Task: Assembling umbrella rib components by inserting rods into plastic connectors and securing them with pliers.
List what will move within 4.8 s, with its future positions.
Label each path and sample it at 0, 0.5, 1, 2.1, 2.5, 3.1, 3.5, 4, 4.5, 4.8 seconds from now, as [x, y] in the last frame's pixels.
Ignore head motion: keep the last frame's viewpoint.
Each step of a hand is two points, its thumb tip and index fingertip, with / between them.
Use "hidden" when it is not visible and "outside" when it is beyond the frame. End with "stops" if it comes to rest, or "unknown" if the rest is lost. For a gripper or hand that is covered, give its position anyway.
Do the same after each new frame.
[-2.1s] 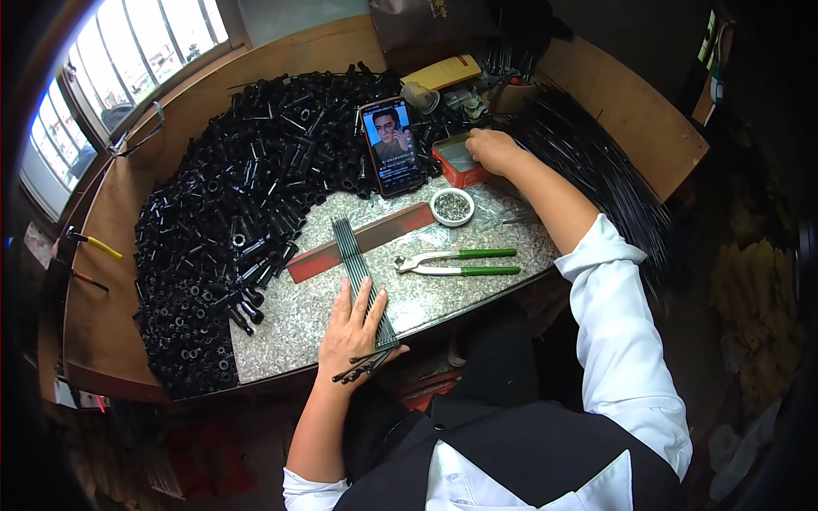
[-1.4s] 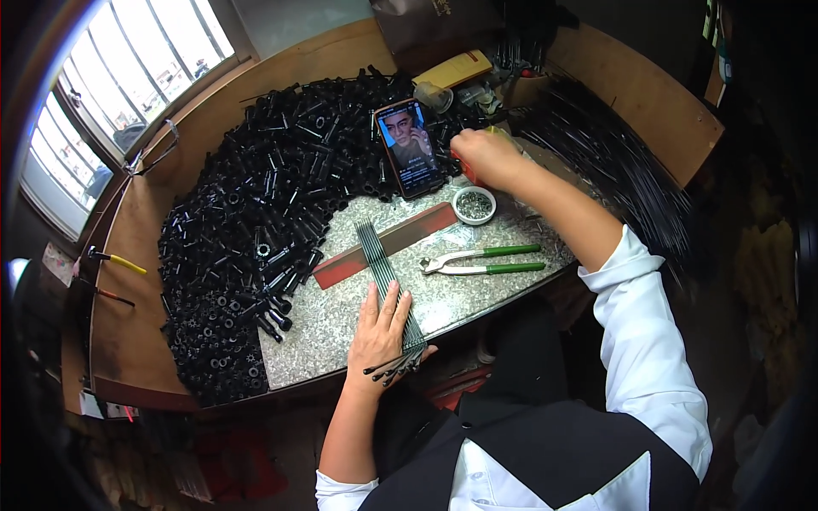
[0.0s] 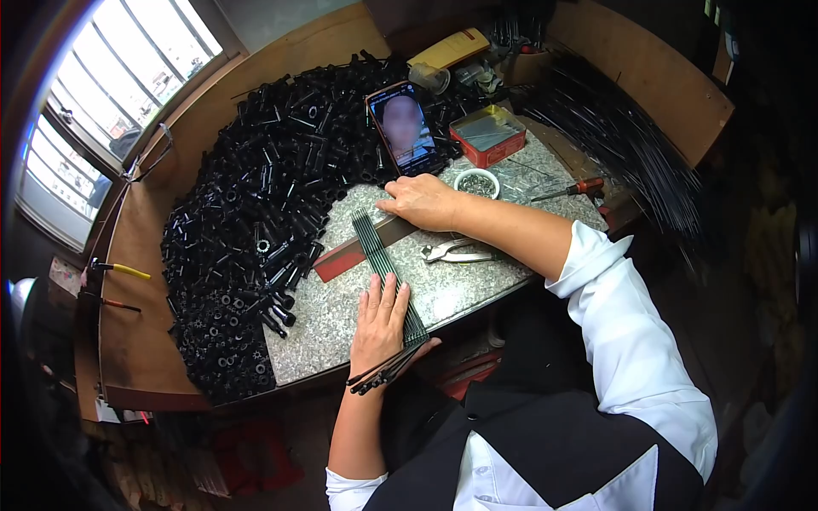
right hand: [396, 209]/[390, 207] [396, 209]/[381, 205] [394, 211]/[388, 207] [395, 210]/[381, 206] [393, 210]/[387, 209] [388, 209]/[380, 205] [386, 205]/[384, 202] [379, 220]/[376, 216] [490, 122]/[484, 123] [499, 138]/[496, 130]

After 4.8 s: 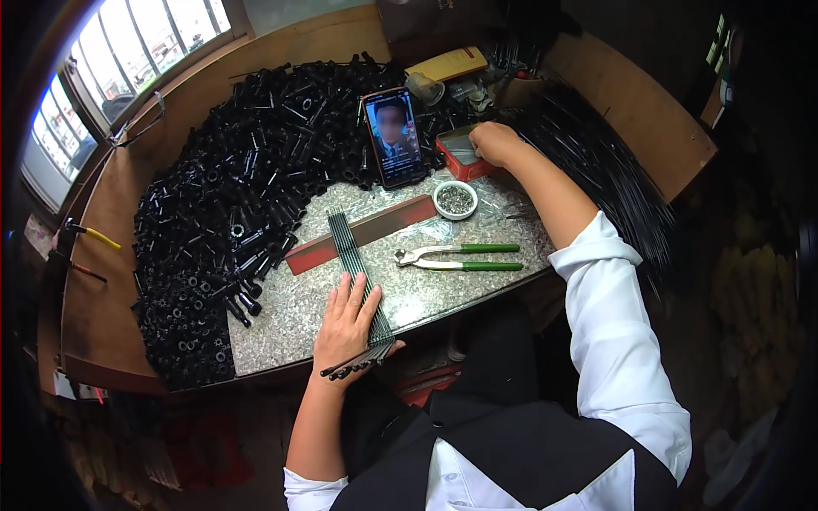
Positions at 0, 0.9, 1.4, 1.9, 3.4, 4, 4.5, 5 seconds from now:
right hand: [482, 155]/[480, 147] [381, 205]/[372, 201] [372, 208]/[370, 206] [369, 209]/[367, 206] [365, 207]/[364, 206] [363, 209]/[364, 207] [360, 208]/[359, 206] [355, 210]/[354, 207]

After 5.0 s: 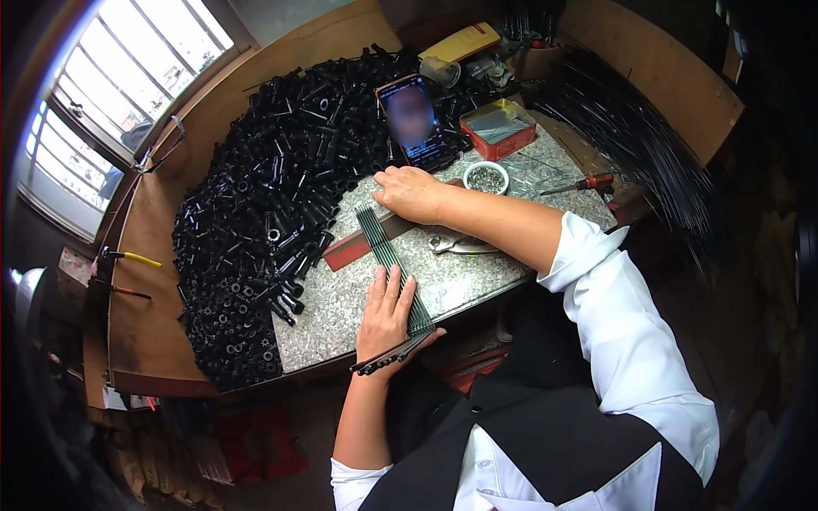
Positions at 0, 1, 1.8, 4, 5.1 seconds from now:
bundle of black umbrella ribs: hidden [393, 275] hidden [394, 304] [393, 308]
right hand: [388, 201]/[387, 199] [393, 201]/[375, 197] [506, 129]/[504, 125] [467, 297]/[417, 297] [465, 329]/[422, 321]

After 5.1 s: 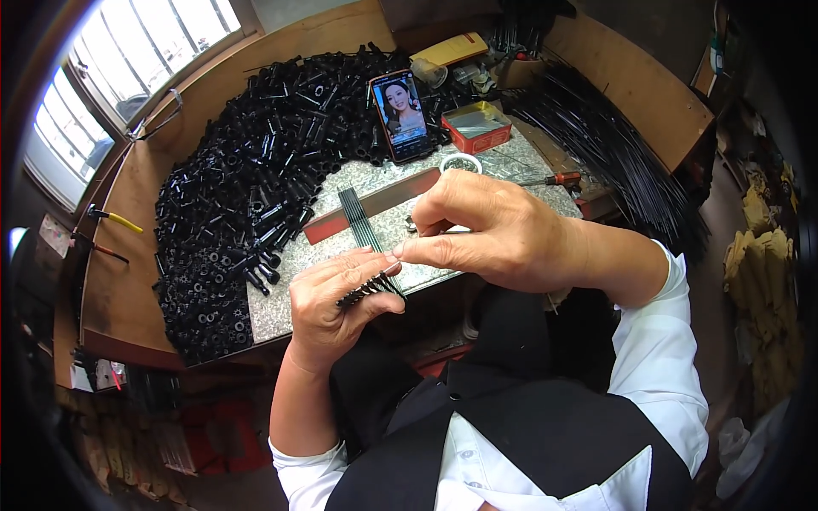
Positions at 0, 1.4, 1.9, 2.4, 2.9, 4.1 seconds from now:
bundle of black umbrella ribs: [373, 253] [376, 255] [391, 286] [449, 231] [394, 303] [411, 305]
left hand: [409, 307]/[393, 262] [359, 224]/[365, 230] [327, 287]/[344, 278] [385, 313]/[390, 293] [380, 256]/[358, 207] [232, 240]/[225, 239]
right hand: [440, 266]/[403, 249] [377, 38]/outside [418, 259]/[385, 272] [423, 250]/[432, 264] [390, 345]/[408, 338] [392, 280]/[396, 290]

